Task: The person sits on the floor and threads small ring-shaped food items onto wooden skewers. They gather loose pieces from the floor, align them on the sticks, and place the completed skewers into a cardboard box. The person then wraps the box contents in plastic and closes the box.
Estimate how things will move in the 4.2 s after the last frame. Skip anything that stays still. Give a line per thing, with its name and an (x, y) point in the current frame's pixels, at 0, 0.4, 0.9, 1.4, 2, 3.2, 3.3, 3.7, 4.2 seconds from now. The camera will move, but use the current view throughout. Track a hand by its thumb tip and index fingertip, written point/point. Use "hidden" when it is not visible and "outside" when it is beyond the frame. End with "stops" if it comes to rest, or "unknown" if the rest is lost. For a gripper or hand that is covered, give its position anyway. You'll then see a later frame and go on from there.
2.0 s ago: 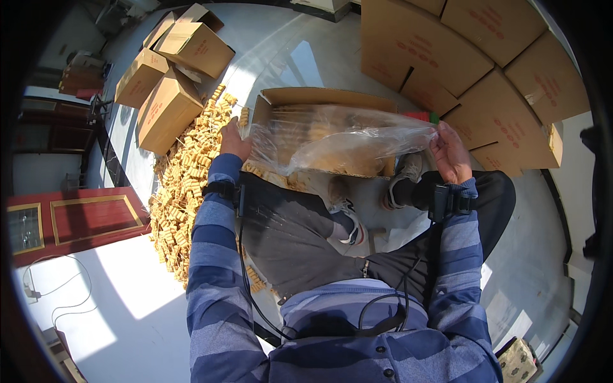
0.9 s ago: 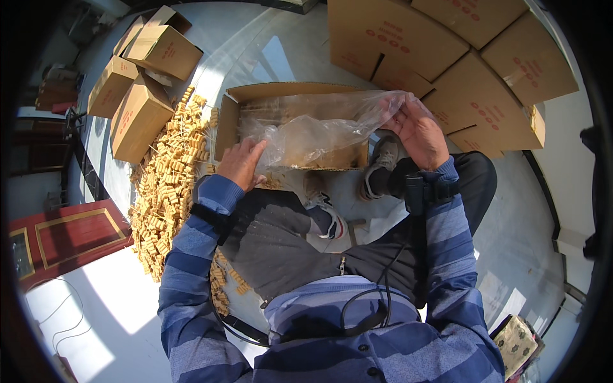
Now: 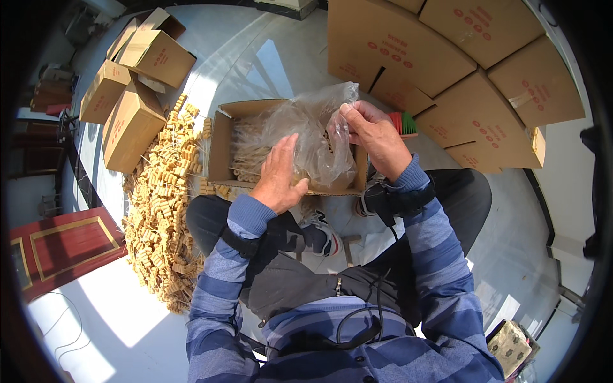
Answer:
clear plastic bag of skewers: (308, 139) (278, 139) (270, 125) (261, 116) (288, 116) (273, 114) (274, 116) (276, 119) (269, 119)
left hand: (302, 179)/(292, 135) (319, 153)/(321, 136) (286, 115)/(288, 116) (281, 166)/(250, 140) (305, 136)/(308, 127) (285, 140)/(285, 117) (285, 138)/(286, 118) (287, 136)/(286, 120) (261, 136)/(255, 120)
right hand: (346, 104)/(340, 121) (326, 168)/(331, 160) (300, 163)/(298, 149) (309, 112)/(299, 118) (327, 140)/(338, 132) (292, 132)/(292, 118) (291, 130)/(293, 119) (289, 129)/(294, 120) (281, 128)/(294, 117)

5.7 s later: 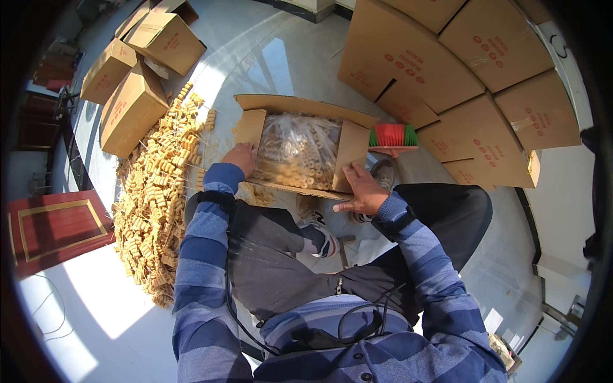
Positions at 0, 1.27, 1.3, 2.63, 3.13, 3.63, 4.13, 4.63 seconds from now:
cardboard box with red print: (301, 150) (302, 145) (301, 145) (302, 151) (299, 154) (295, 166) (282, 181) (281, 174)
left hand: (254, 153)/(251, 147) (273, 154)/(250, 166) (274, 155)/(241, 167) (291, 156)/(272, 137) (301, 156)/(280, 139) (276, 165)/(263, 193) (253, 183)/(239, 207) (258, 177)/(237, 197)
right hand: (337, 210)/(347, 165) (352, 117)/(362, 101) (350, 120)/(358, 107) (331, 172)/(345, 142) (327, 132)/(340, 122) (319, 157)/(334, 141) (306, 181)/(312, 168) (308, 142)/(323, 156)

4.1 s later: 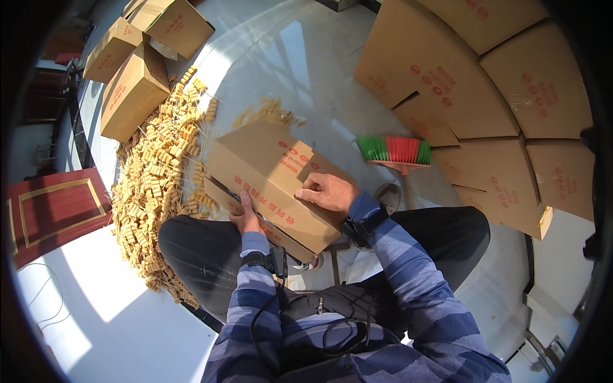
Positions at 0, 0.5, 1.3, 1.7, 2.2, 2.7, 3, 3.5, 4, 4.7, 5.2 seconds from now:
cardboard box with red print: (278, 190) (279, 179) (246, 144) (111, 214) (150, 378) outside hidden outside outside outside outside
left hand: (247, 189)/(233, 207) (253, 184)/(231, 197) (184, 172)/(201, 204) (63, 293)/(120, 303) unknown
right hand: (302, 196)/(312, 179) (312, 148)/(326, 164) (294, 53)/(309, 72) (143, 53)/(180, 69) (45, 167)/(121, 170) (42, 135)/(168, 156) unknown

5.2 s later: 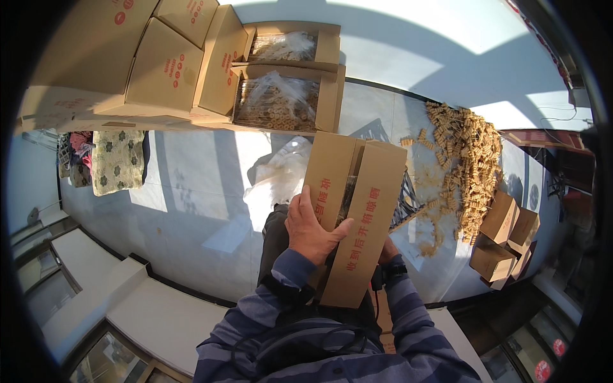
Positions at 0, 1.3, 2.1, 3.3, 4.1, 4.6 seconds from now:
cardboard box with red print: (352, 215) hidden hidden hidden (289, 200) (286, 176)
clear plastic bag of skewers: hidden hidden hidden hidden (271, 231) (271, 207)
left hand: (348, 224)/(303, 186) (256, 128)/(232, 114) (303, 122)/(321, 107) (298, 117)/(301, 102) (294, 130)/(295, 121) (285, 99)/(286, 90)

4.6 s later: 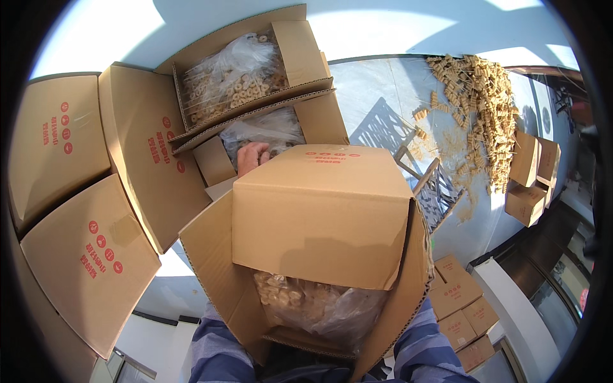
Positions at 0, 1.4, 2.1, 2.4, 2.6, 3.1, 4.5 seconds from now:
cardboard box with red print: (318, 259) (297, 251) (337, 223) (335, 218) (320, 219) (301, 210) (294, 162)
clear plastic bag of skewers: (318, 308) (306, 342) (337, 292) (333, 288) (323, 289) (310, 263) (310, 197)
cardboard box of bagged skewers: (268, 144) (258, 143) (226, 137) (200, 146) stops
left hand: (269, 151)/(265, 137) (269, 150)/(264, 139) (243, 136)/(240, 122) (217, 134)/(193, 114) (238, 127)/(218, 110) (241, 111)/(218, 88) (254, 66)/(242, 29)
right hand: (389, 201)/(367, 189) (384, 196)/(361, 186) (395, 212)/(381, 203) (403, 239)/(388, 225) (394, 286)/(388, 248) (383, 244)/(396, 211) (409, 122)/(415, 105)

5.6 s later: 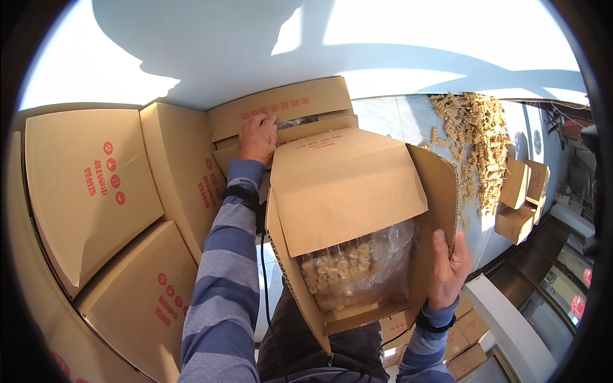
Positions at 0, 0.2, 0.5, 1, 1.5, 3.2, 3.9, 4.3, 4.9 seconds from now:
cardboard box with red print: (354, 235) (370, 231) (362, 210) (390, 194) (361, 156) (231, 190) (227, 180) stops
clear plastic bag of skewers: (356, 268) (367, 264) (362, 237) (420, 205) (359, 163) (228, 211) (222, 212) stops
cardboard box of bagged skewers: (284, 120) (282, 122) (280, 119) (279, 124) (256, 131) (322, 116) stops
left hand: (274, 127)/(274, 116) (275, 133)/(276, 119) (276, 137)/(275, 118) (279, 133)/(273, 121) (260, 141)/(252, 128) (217, 310)/(183, 297) (178, 258)/(169, 257) (206, 298)/(188, 288) (274, 351)/(272, 348)
right hand: (439, 231)/(443, 216) (449, 222)/(451, 208) (449, 180)/(451, 165) (474, 156)/(468, 143) (420, 89)/(414, 85) (352, 205)/(339, 199) (425, 298)/(422, 305) (424, 295)/(417, 298) (450, 287)/(444, 290)

